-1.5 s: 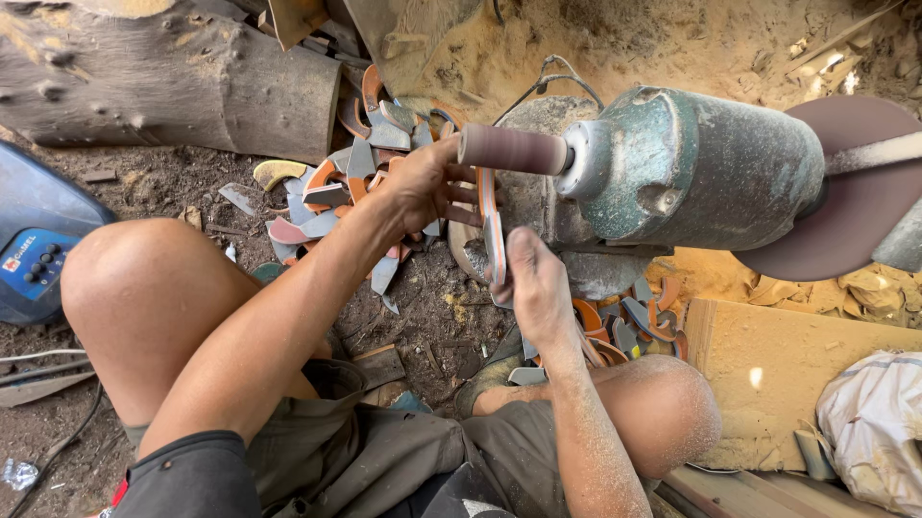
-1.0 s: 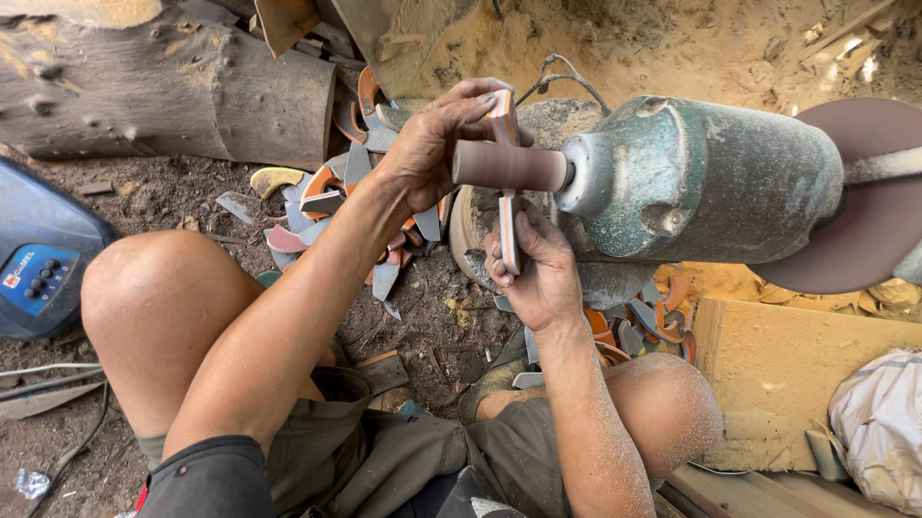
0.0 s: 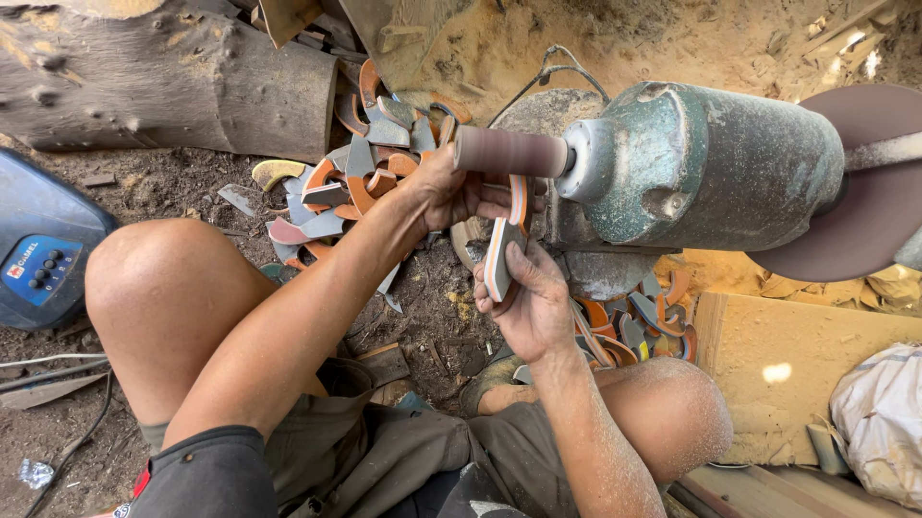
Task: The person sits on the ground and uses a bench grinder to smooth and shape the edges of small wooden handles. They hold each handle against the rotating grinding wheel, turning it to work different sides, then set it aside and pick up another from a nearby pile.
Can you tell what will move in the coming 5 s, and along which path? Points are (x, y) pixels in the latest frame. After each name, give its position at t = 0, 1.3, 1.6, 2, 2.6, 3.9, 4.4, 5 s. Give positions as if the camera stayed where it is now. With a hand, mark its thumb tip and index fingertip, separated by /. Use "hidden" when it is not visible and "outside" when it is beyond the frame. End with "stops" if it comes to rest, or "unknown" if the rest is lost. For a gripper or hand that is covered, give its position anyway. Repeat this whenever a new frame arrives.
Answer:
curved orange and grey wooden handle: (510, 227) (509, 192) (502, 209) (505, 227) (501, 236) (511, 167) (538, 125) (538, 123)
left hand: (499, 132)/(532, 151) (484, 94)/(505, 93) (486, 110)/(509, 123) (498, 143)/(532, 159) (492, 180)/(510, 172) (482, 175)/(504, 182) (506, 142)/(522, 134) (504, 144)/(517, 137)
right hand: (522, 245)/(501, 240) (518, 213)/(501, 202) (507, 232)/(494, 221) (506, 253)/(493, 245) (516, 220)/(495, 248) (472, 214)/(480, 227) (478, 179)/(485, 191) (477, 184)/(486, 196)

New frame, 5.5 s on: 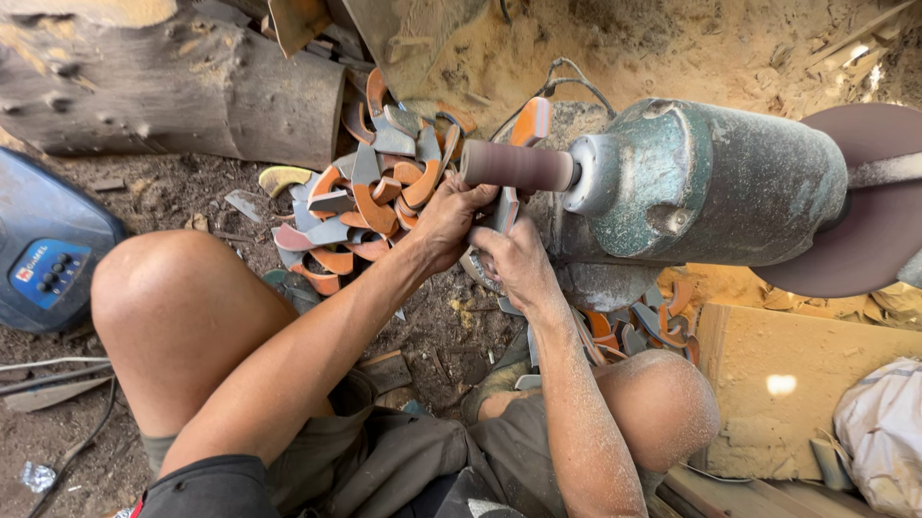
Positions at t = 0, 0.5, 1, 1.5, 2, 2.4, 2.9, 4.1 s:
curved orange and grey wooden handle: (519, 180) (508, 151) (513, 150) (494, 204) (502, 236) (517, 202) stops
left hand: (496, 184)/(508, 186) (507, 175)/(513, 157) (511, 181)/(517, 172) (464, 199)/(468, 179) (483, 190)/(495, 172) (510, 174)/(515, 142) (512, 167)/(512, 133) (514, 163)/(518, 134)
right hand: (474, 238)/(481, 244) (507, 215)/(519, 201) (508, 222)/(516, 222) (550, 218)/(517, 214) (476, 244)/(478, 256) (486, 217)/(495, 239) (488, 215)/(494, 237) (489, 221)/(498, 244)

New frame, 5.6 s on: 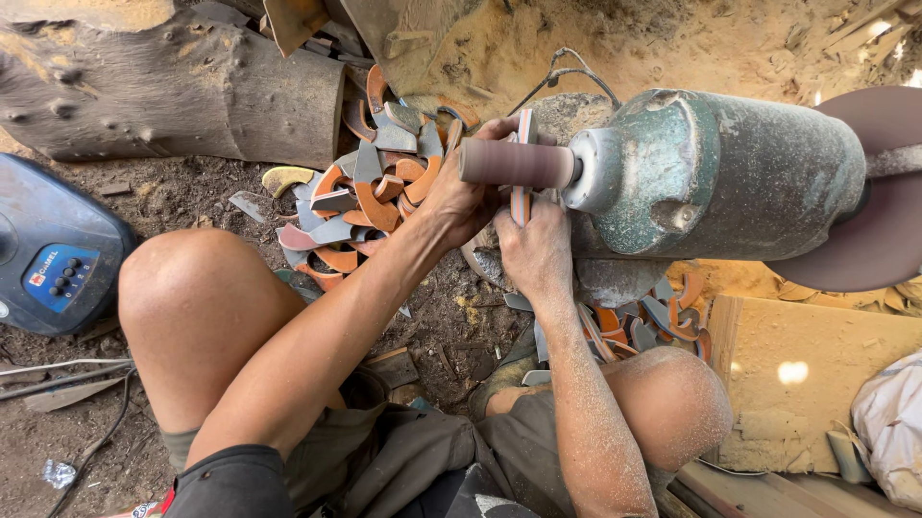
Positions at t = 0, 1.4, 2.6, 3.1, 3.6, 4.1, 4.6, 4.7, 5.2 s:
curved orange and grey wooden handle: (523, 187) (509, 225) (510, 227) (515, 202) (505, 250) (509, 268) (517, 231) (519, 212) (523, 237)
left hand: (515, 139)/(531, 124) (504, 178)/(513, 165) (502, 172)/(508, 163) (502, 143)/(514, 122) (507, 184)/(525, 186) (502, 219)/(530, 197) (508, 164)/(525, 170) (510, 157)/(525, 162) (510, 173)/(522, 162)
right hand: (510, 218)/(512, 225) (490, 222)/(484, 229) (521, 191)/(498, 197) (529, 168)/(500, 174) (518, 216)/(496, 223) (534, 237)/(504, 251) (533, 187)/(513, 194) (534, 182)/(516, 186) (541, 195)/(524, 200)

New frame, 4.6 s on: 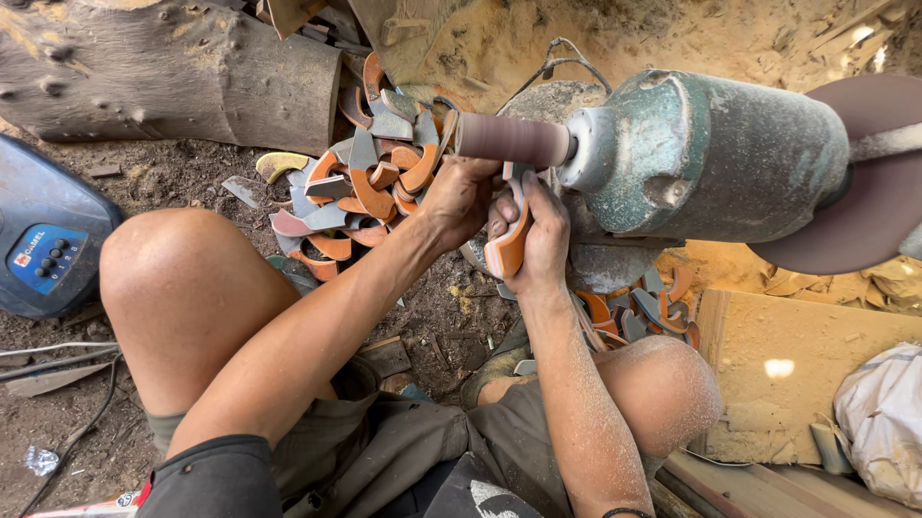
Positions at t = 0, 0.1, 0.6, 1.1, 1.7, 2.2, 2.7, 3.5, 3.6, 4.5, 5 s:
curved orange and grey wooden handle: (516, 219) (518, 200) (522, 224) (518, 251) (508, 192) (501, 229) (506, 314) hidden hidden hidden hidden
curved orange and grey wooden handle: (426, 150) (426, 150) (426, 150) (426, 150) (426, 150) (426, 150) (426, 150) (418, 170) (421, 174) (487, 229) (504, 220)
left hand: (508, 151)/(525, 158) (511, 145)/(525, 150) (510, 160)/(522, 149) (502, 205)/(516, 180) (490, 128)/(497, 111) (503, 157)/(512, 166) (433, 229)/(439, 226) (419, 181)/(416, 168) (417, 178)/(419, 172) (481, 182)/(494, 170) (502, 192)/(522, 184)
right hand: (533, 174)/(513, 181) (534, 169)/(516, 173) (541, 182)/(524, 186) (534, 227)/(503, 237) (515, 163)/(489, 167) (508, 197)/(491, 208) (487, 301)/(491, 304) (483, 320)/(490, 287) (468, 301)/(485, 261) (460, 267)/(457, 264) (473, 242)/(473, 257)

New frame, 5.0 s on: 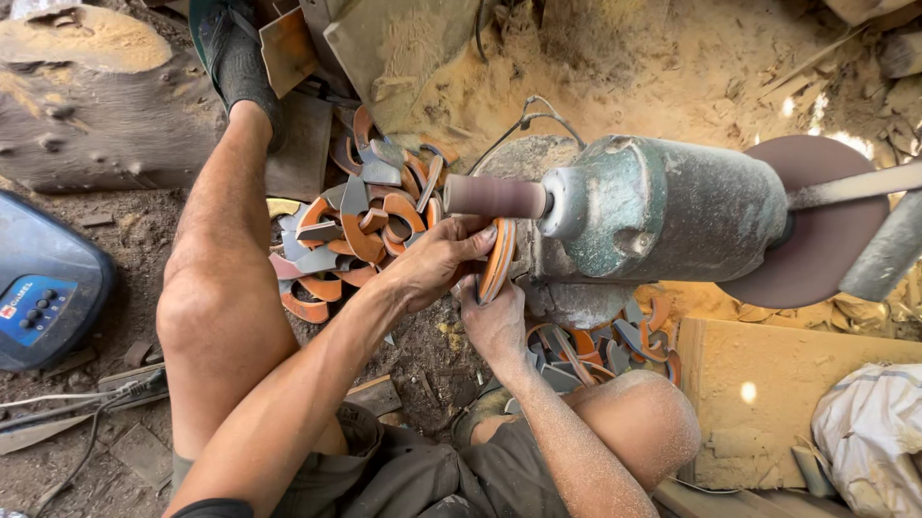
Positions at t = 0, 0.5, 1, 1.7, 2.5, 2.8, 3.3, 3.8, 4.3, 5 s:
curved orange and grey wooden handle: (497, 262) (497, 257) (494, 252) (500, 200) (497, 242) (501, 259) (492, 266) (490, 253) (500, 215) (497, 216)
left hand: (494, 237)/(512, 228) (494, 231)/(510, 216) (488, 213)/(506, 218) (483, 147)/(494, 151) (489, 205)/(501, 207) (495, 221)/(511, 211) (498, 233)/(512, 219) (489, 214)/(500, 220) (484, 162)/(492, 166) (487, 173)/(495, 184)
right hand: (469, 281)/(469, 295) (473, 278)/(471, 286) (475, 284)/(473, 281) (484, 234)/(489, 246) (479, 276)/(483, 281) (477, 294)/(477, 286) (440, 284)/(447, 273) (448, 283)/(441, 289) (473, 250)/(469, 266) (477, 261)/(470, 279)

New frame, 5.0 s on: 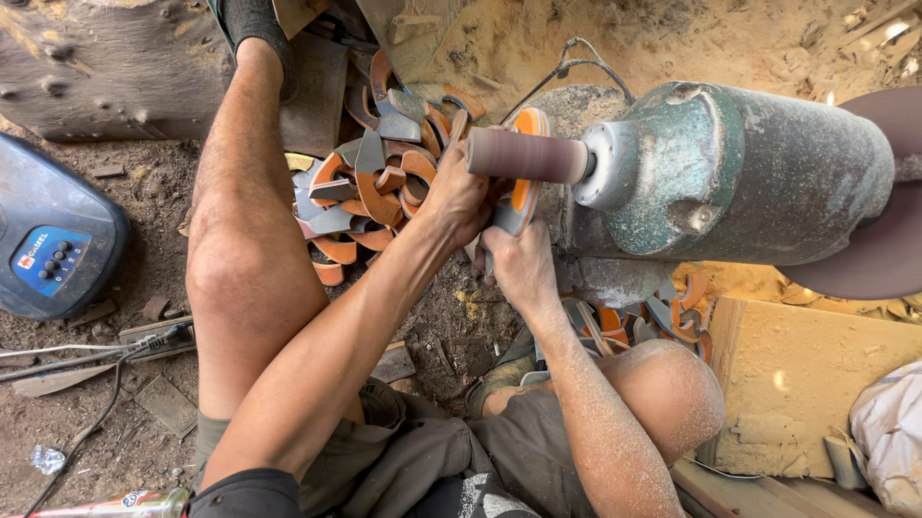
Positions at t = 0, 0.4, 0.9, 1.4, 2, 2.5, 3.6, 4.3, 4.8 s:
curved orange and grey wooden handle: (520, 187) (515, 227) (506, 244) (505, 238) (522, 204) (517, 176) (513, 230) (521, 193) (530, 166)
left hand: (509, 135)/(517, 148) (514, 177)/(528, 182) (515, 203)/(524, 190) (510, 193)/(506, 200) (509, 154)/(512, 160) (498, 101)/(505, 113) (499, 184)/(515, 164) (509, 129)/(515, 130) (515, 79)/(529, 86)
right hand: (494, 236)/(485, 255) (477, 262)/(473, 280) (434, 261)/(430, 244) (429, 256)/(423, 253) (471, 244)/(471, 239) (484, 208)/(482, 207) (473, 271)/(474, 278) (535, 207)/(513, 222) (536, 175)/(517, 184)

